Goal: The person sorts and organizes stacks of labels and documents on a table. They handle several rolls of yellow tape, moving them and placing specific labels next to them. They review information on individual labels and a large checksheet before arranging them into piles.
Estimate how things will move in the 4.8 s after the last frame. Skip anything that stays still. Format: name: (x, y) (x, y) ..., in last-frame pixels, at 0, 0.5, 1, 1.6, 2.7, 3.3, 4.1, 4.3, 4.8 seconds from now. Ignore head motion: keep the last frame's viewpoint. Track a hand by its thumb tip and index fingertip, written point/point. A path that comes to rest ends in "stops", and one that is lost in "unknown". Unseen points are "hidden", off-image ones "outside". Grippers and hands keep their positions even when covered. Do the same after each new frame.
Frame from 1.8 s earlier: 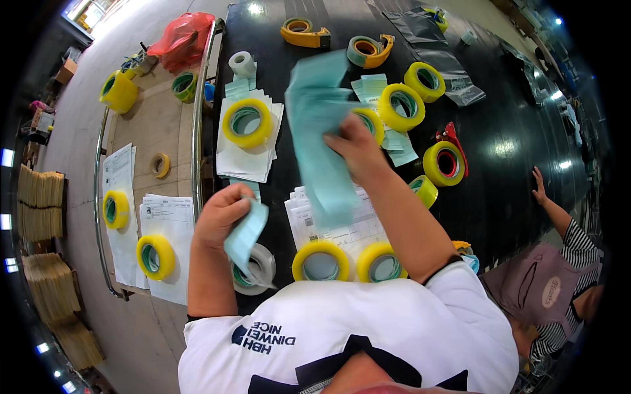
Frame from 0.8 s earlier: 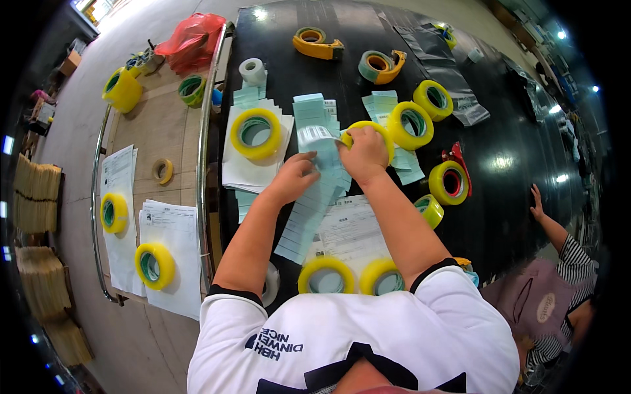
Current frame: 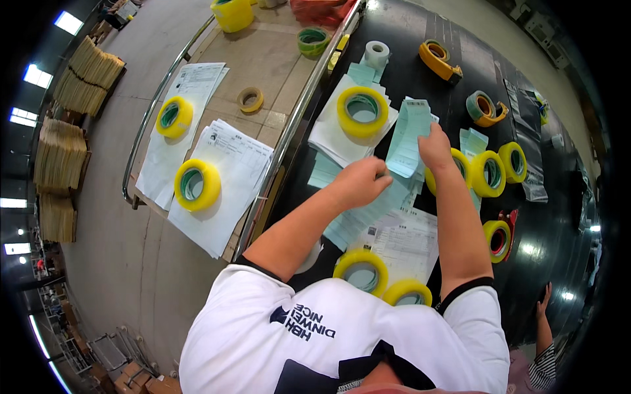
long light-blue label strip: (408, 138) (412, 138) (400, 172) stops
short light-blue label strip: (363, 215) (370, 216) (357, 170) (442, 271) (445, 381) (499, 291) (495, 282) stops
thick yellow tape roll: (452, 171) (448, 168) (412, 137) stops
thin yellow tape roll: (473, 254) (473, 254) (473, 254) (473, 254) (473, 254) (473, 254) (502, 278) (501, 287) (497, 282)
left hand: (387, 183)/(381, 181) (400, 188)/(399, 183) (345, 130)/(347, 131) (379, 213)/(387, 206) (346, 308)/(354, 305) (443, 256)/(443, 233) (485, 287)/(493, 285) (482, 294)/(493, 291) (345, 293)/(352, 281)
right hand: (421, 136)/(426, 125) (428, 181)/(439, 174) (404, 160)/(406, 151) (443, 277)/(444, 255) (448, 376)/(455, 369) (502, 284)/(503, 273) (478, 293)/(494, 284) (479, 297)/(495, 288) (437, 349)/(450, 340)

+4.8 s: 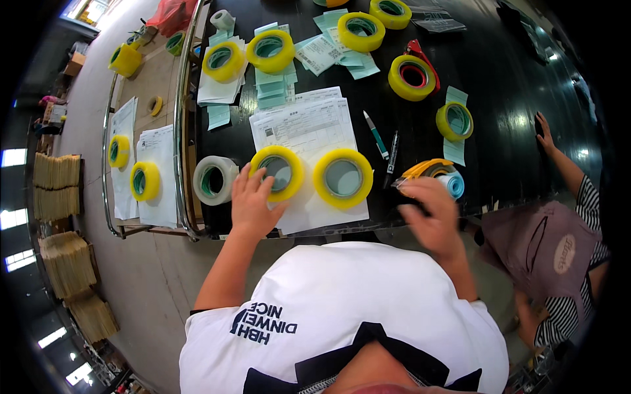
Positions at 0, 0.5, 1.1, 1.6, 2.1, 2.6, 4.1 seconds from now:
thick yellow tape roll: (276, 173) (269, 208) (244, 210) stops
thick yellow tape roll: (342, 178) (347, 177) (346, 175) (347, 175) (347, 176) (346, 175) (385, 130)
left hand: (277, 200)/(273, 183) (271, 228)/(273, 223) (309, 194)/(292, 167) (310, 194)/(298, 170) (303, 193)/(302, 166) (301, 192)/(305, 166) (279, 168)/(279, 164)
right hand: (404, 211)/(406, 189) (345, 204)/(341, 189) (345, 202)/(344, 190) (344, 203)/(344, 192) (345, 204)/(344, 192) (344, 203)/(342, 191) (369, 158)/(380, 142)

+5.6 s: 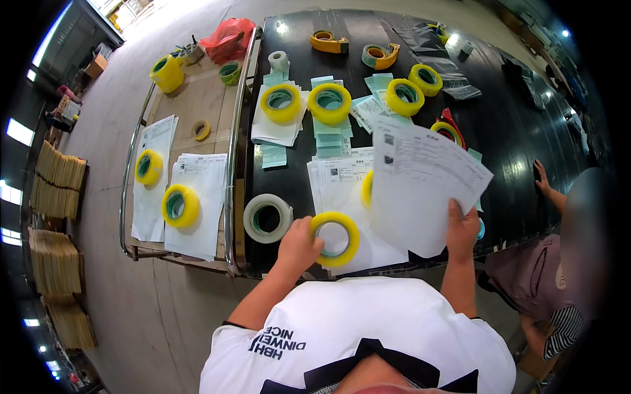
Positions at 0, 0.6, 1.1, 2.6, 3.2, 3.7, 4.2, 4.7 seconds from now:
thick yellow tape roll: (329, 102) (329, 102) (329, 102) (329, 102) (329, 102) (305, 89) (291, 164) (285, 157)
white printed checksheet: (424, 187) (419, 205) (408, 206) (395, 196) stops
shipping label with QR code: (369, 112) (369, 112) (369, 112) (365, 123) (381, 126) (345, 142) (346, 146) (359, 123)
left hand: (317, 239)/(311, 221) (320, 162)/(316, 139) (324, 150)/(318, 129) (364, 125)/(359, 104) (365, 134)/(359, 117) (301, 112)/(297, 102) (292, 193)/(293, 176) (336, 132)/(328, 121)
right hand: (453, 203)/(453, 192) (449, 212)/(450, 203) (438, 214)/(439, 205) (379, 155)/(383, 139) (387, 132)/(385, 125) (342, 140)/(341, 138) (350, 139)/(348, 135) (369, 118)/(363, 119)

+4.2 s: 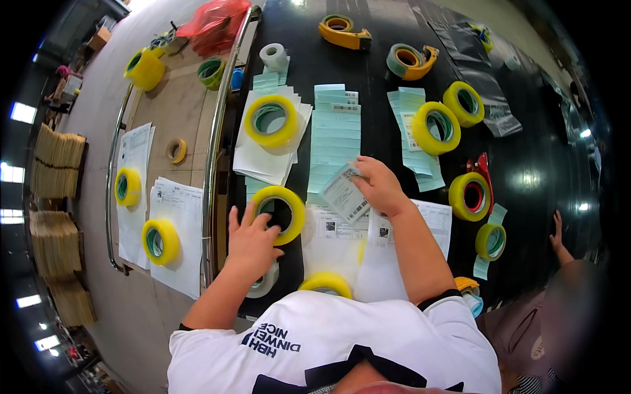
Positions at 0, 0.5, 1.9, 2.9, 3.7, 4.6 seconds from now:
thick yellow tape roll: (277, 215) (267, 212) (267, 212) (267, 212) (273, 211) (341, 130)
shipping label with QR code: (349, 193) (370, 161) (367, 162) (350, 135) (347, 140) (354, 150)
left hand: (277, 244)/(280, 224) (339, 163)/(331, 144) (339, 167)/(332, 149) (341, 149)/(341, 145) (280, 237)/(277, 216) (298, 183)/(300, 161)
right hand: (355, 177)/(354, 169) (385, 151)/(376, 149) (388, 152)/(376, 151) (374, 147)/(380, 130) (358, 170)/(353, 159) (413, 178)/(414, 167)

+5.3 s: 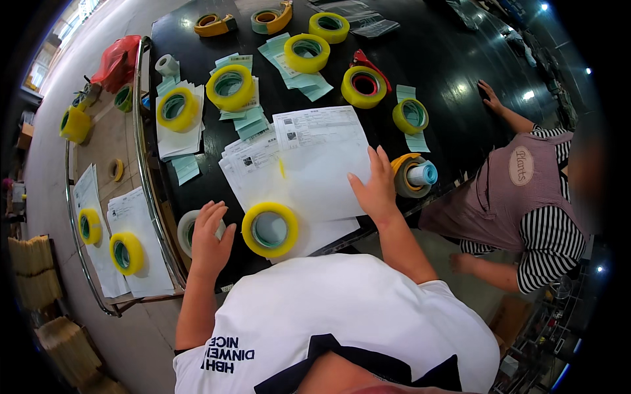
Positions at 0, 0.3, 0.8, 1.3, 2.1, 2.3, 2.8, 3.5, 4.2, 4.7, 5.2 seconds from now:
thick yellow tape roll: (270, 229) (270, 227) (263, 239) (236, 275) (230, 276) (230, 276) (223, 280) (227, 265) (233, 276) (233, 271) (233, 280)
white printed checksheet: (323, 164) (324, 162) (323, 169) (286, 210) (290, 196) (286, 191) (295, 187) (300, 174) (319, 179) (307, 198) (261, 253)
left hand: (230, 228)/(225, 208) (268, 255)/(262, 233) (273, 266)/(270, 255) (253, 293)/(245, 286) (284, 233)/(293, 222) (294, 221)/(301, 216) (253, 252)/(256, 249) (248, 245)/(245, 239) (249, 249)/(239, 236) (243, 274)/(230, 262) (244, 287)/(235, 275)
right hand: (352, 178)/(371, 149) (347, 162)/(370, 132) (350, 155)/(371, 125) (308, 191)/(314, 178) (320, 173)/(321, 168) (321, 175)/(321, 170) (330, 171)/(331, 166) (334, 163)/(330, 159) (345, 179)/(340, 174) (329, 195)/(327, 190) (288, 261)/(287, 252)

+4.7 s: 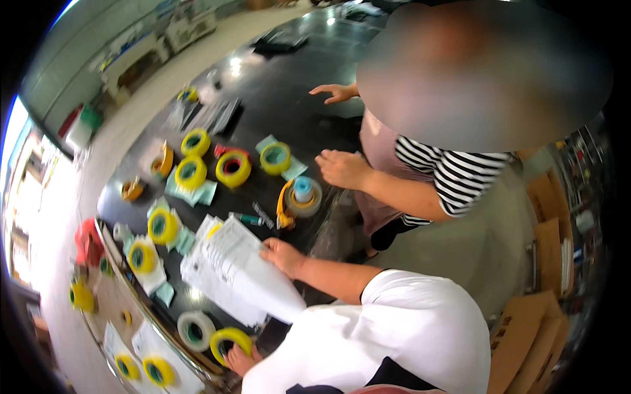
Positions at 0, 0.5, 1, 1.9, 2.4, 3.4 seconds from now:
thick yellow tape roll: (231, 347) (226, 349) (223, 356) (224, 363) outside hidden
white printed checksheet: (254, 268) (232, 321) (239, 333) (249, 344) (234, 368) hidden
left hand: (253, 351)/(236, 346) (255, 358)/(240, 352) (258, 356)/(241, 348) (254, 358)/(242, 349) (253, 372)/(234, 364) unknown
right hand: (256, 255)/(254, 252) (243, 313)/(238, 307) (253, 328)/(249, 320) (258, 336)/(253, 332) (245, 360)/(238, 356) unknown

